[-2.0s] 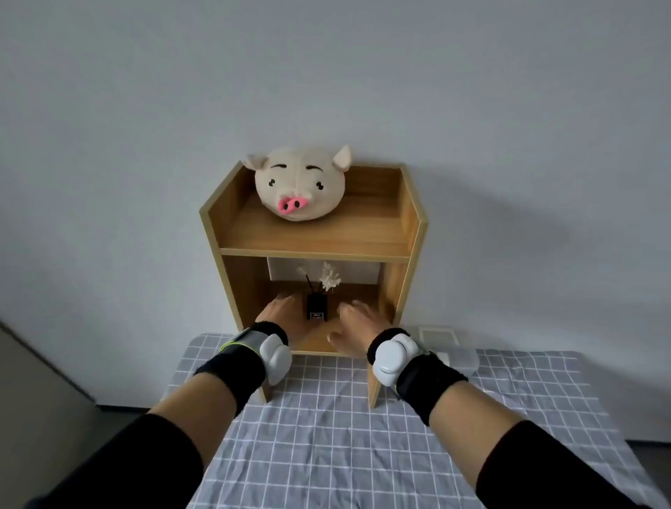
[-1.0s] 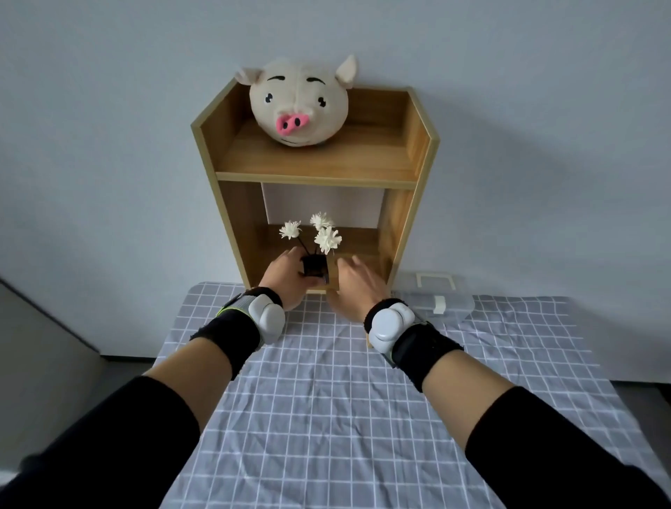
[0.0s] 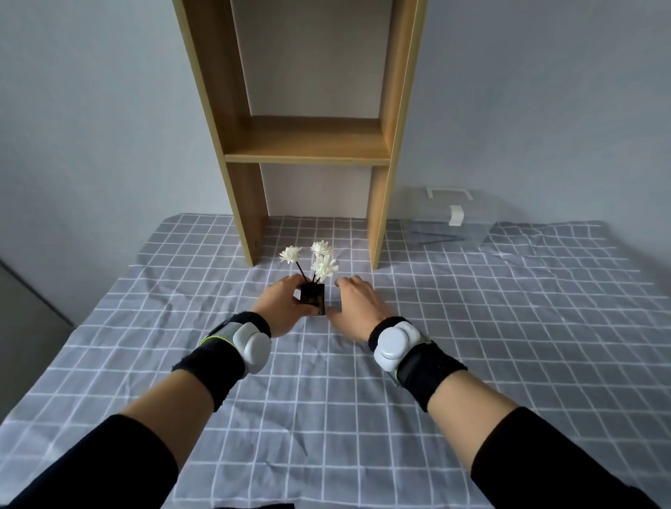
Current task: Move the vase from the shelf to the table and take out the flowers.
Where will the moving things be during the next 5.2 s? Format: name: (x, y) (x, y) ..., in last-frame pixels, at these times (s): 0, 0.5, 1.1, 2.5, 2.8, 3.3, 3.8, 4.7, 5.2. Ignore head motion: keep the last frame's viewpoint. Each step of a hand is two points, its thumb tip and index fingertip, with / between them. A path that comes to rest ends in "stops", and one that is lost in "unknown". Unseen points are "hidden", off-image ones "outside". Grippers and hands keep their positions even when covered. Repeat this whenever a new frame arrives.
small black square vase: (311, 297) (308, 308) (308, 308) (249, 313) stops
white flower head: (325, 268) (323, 274) (319, 271) (325, 307) (324, 320) (319, 320) (319, 327) (310, 333) (312, 326)
white flower head: (321, 250) (316, 260) (310, 258) (314, 303) (312, 317) (311, 322) (311, 328) hidden hidden
white flower head: (290, 254) (292, 262) (300, 255) (303, 302) (293, 314) (291, 314) (289, 314) hidden hidden
bunch of black stems: (309, 275) (306, 285) (308, 281) (309, 349) (312, 361) (310, 362) (316, 371) stops
left hand: (316, 309)/(310, 286) (312, 318)/(310, 292) (312, 319)/(304, 297) (293, 309)/(292, 297) (289, 313)/(292, 311) (304, 314)/(307, 301) (280, 311)/(286, 318) (309, 319)/(310, 326) (320, 325)/(315, 319)
right hand: (330, 306)/(338, 292) (317, 289)/(323, 307) (302, 287)/(323, 308) (299, 339)/(306, 343) (300, 352)/(309, 353) (297, 356)/(304, 353) (304, 366)/(308, 366) (302, 371)/(307, 369) (305, 367)/(311, 363)

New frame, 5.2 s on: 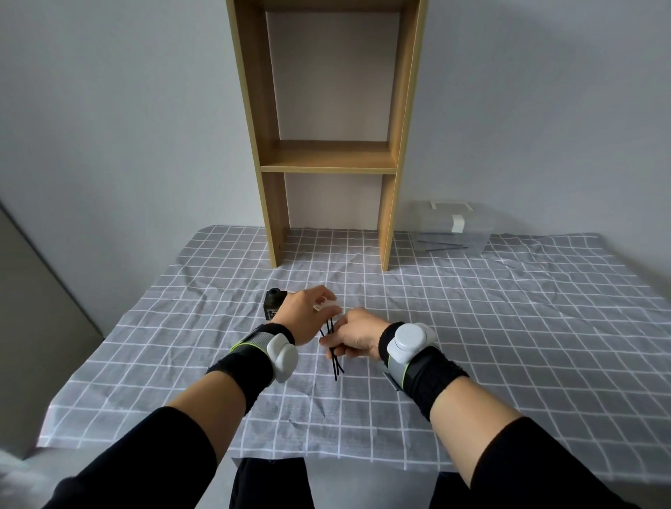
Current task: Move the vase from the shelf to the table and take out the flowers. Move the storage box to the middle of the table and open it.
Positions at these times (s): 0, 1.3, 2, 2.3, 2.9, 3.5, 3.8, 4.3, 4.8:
clear plastic storage box: (451, 228) (451, 228) (451, 228) (451, 228) (454, 223) (458, 248) (449, 269) (429, 284) (426, 281)
white flower head: (330, 307) (310, 318) stops
bunch of black stems: (333, 349) (310, 347) hidden hidden hidden hidden hidden hidden hidden
left hand: (337, 307)/(333, 304) (304, 301)/(308, 304) (391, 282)/(392, 282) (432, 252)/(426, 241) (447, 231)/(435, 209) (450, 256)/(436, 234) (437, 280)/(422, 253) (411, 302)/(399, 271) (413, 302)/(399, 275)
right hand: (323, 344)/(328, 340) (339, 333)/(339, 340) (425, 307)/(421, 316) (446, 276)/(446, 262) (460, 240)/(478, 208) (466, 266)/(484, 237) (454, 289)/(476, 256) (436, 308)/(457, 271) (432, 303)/(427, 273)

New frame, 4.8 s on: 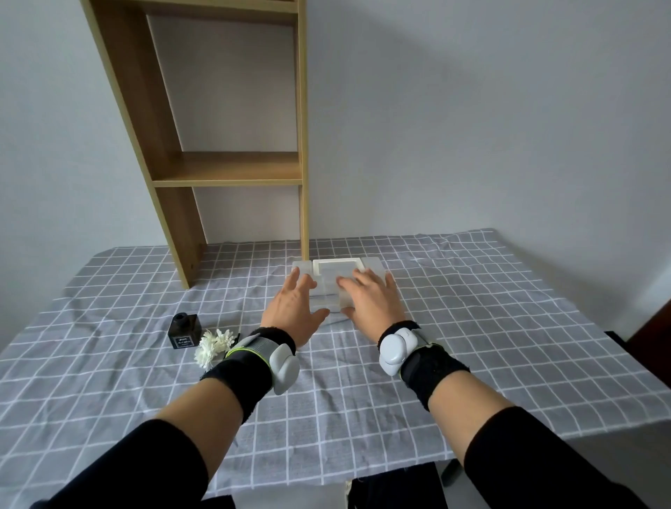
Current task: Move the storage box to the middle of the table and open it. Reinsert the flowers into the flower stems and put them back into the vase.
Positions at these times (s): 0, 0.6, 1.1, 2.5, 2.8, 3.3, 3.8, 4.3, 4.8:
thin black stem: hidden hidden (326, 295) (326, 295) (329, 296) (334, 299) (336, 282) (336, 282) (343, 333)
thin black stem: hidden hidden hidden hidden hidden hidden (335, 284) (335, 283) (343, 337)
thin black stem: hidden hidden hidden hidden hidden hidden (335, 286) (335, 284) (343, 342)
left hand: (326, 310)/(312, 284) (317, 306)/(309, 286) (321, 306)/(298, 288) (334, 309)/(292, 263) (337, 309)/(293, 263) (334, 310)/(294, 263) (333, 310)/(291, 264) (316, 327)/(282, 282) (262, 344)/(260, 334)
right hand: (346, 309)/(340, 279) (352, 284)/(350, 279) (345, 231)/(355, 242) (350, 289)/(340, 295) (352, 296)/(350, 298) (351, 294)/(354, 293) (360, 286)/(360, 283) (357, 281)/(349, 288) (373, 334)/(368, 341)

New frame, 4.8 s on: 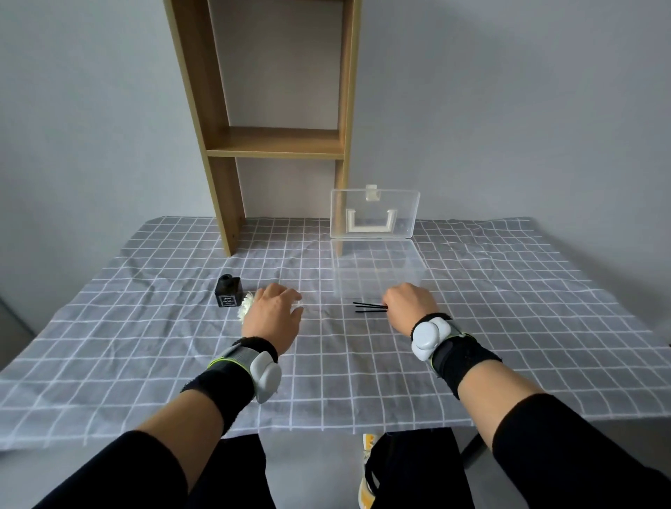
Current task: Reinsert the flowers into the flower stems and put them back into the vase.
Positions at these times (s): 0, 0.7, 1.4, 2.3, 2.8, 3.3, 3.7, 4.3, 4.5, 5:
white flower head: (262, 301) (262, 301) (310, 294) (311, 293) (315, 296) (316, 298) (317, 294) (300, 245) (275, 228) (236, 218)
thin black stem: (375, 304) (362, 295) (336, 300) (330, 308) (332, 309) (332, 310) (329, 308) (298, 281) (268, 266) (230, 253)
thin black stem: (375, 307) (394, 309) stops
thin black stem: (375, 312) (389, 312) stops
left hand: (300, 307)/(298, 298) (239, 312)/(238, 307) (309, 299)/(304, 292) (308, 298)/(312, 294) (314, 300)/(318, 296) (314, 301)/(317, 300) (315, 298)/(319, 293) (257, 257)/(262, 258) (240, 264)/(228, 254) (242, 290)/(216, 272)
right hand: (405, 308)/(399, 314) (388, 302)/(379, 307) (343, 310)/(339, 315) (342, 315)/(338, 319) (342, 312)/(339, 324) (341, 310)/(336, 325) (334, 316)/(334, 326) (293, 277)/(298, 288) (267, 262)/(268, 259) (231, 241)/(229, 249)

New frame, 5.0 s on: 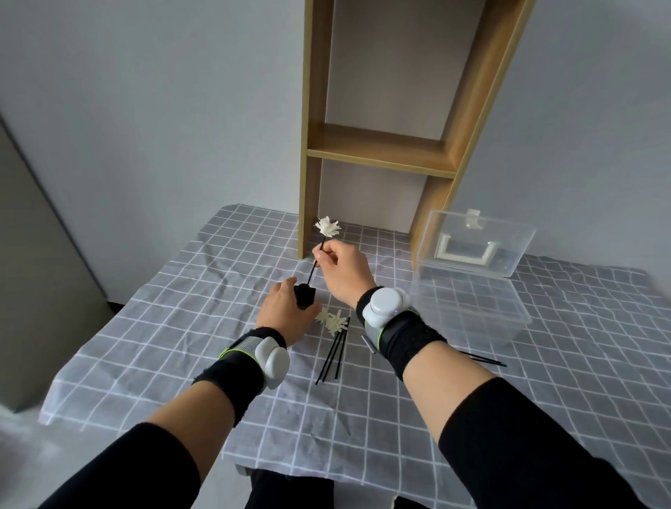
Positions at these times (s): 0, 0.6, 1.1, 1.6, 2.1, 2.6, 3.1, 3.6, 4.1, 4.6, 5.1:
white flower head: (327, 227) (310, 256) stops
white flower head: (335, 322) (335, 322) (335, 322) (337, 325) (379, 322) (405, 335) (397, 329) (397, 330) (402, 333) (407, 337) (406, 337)
thin black stem: (315, 263) (306, 274) (301, 276) stops
thin black stem: (480, 357) (480, 357) (480, 357) (480, 357) (465, 352) (451, 348) (433, 334) (405, 344) stops
left hand: (318, 304)/(293, 278) (317, 304)/(306, 293) (313, 308)/(286, 284) (316, 305)/(308, 298) (377, 325)/(379, 317) (403, 329)/(406, 339) (393, 329)/(398, 338) (396, 329)/(398, 338) (403, 333)/(399, 341) (410, 341)/(404, 343) (411, 344)/(406, 340)
right hand: (319, 251)/(314, 259) (301, 277)/(303, 289) (309, 289)/(314, 281) (339, 323)/(348, 331) (386, 318)/(387, 342) (475, 359)/(458, 351) (457, 351)/(446, 340) (424, 360)/(423, 363) (423, 360)/(422, 365) (426, 360)/(426, 369) (423, 361)/(427, 368)

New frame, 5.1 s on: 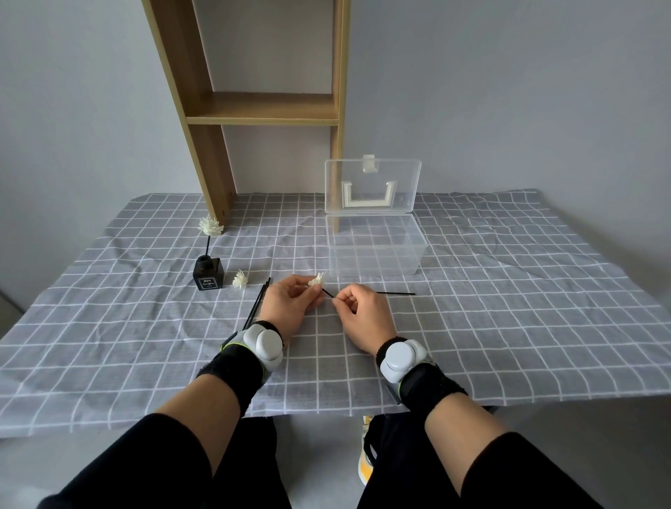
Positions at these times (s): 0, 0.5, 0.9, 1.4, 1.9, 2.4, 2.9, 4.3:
white flower head: (317, 281) (316, 282) (315, 282) (315, 272) (232, 244) (147, 205) (170, 207) (188, 228)
thin black stem: (330, 295) (329, 293) (331, 295) (327, 283) (247, 264) (173, 238) (187, 238) (195, 247)
left hand: (321, 285)/(318, 284) (321, 285)/(316, 289) (321, 285)/(315, 288) (316, 285)/(300, 272) (249, 262)/(260, 269) (166, 228)/(172, 223) (181, 229)/(187, 229) (208, 273)/(191, 272)
right hand: (336, 299)/(340, 304) (336, 296)/(340, 305) (337, 302)/(341, 307) (334, 291)/(336, 298) (252, 272)/(255, 283) (221, 260)/(229, 261) (228, 261)/(239, 257) (241, 282)/(237, 275)

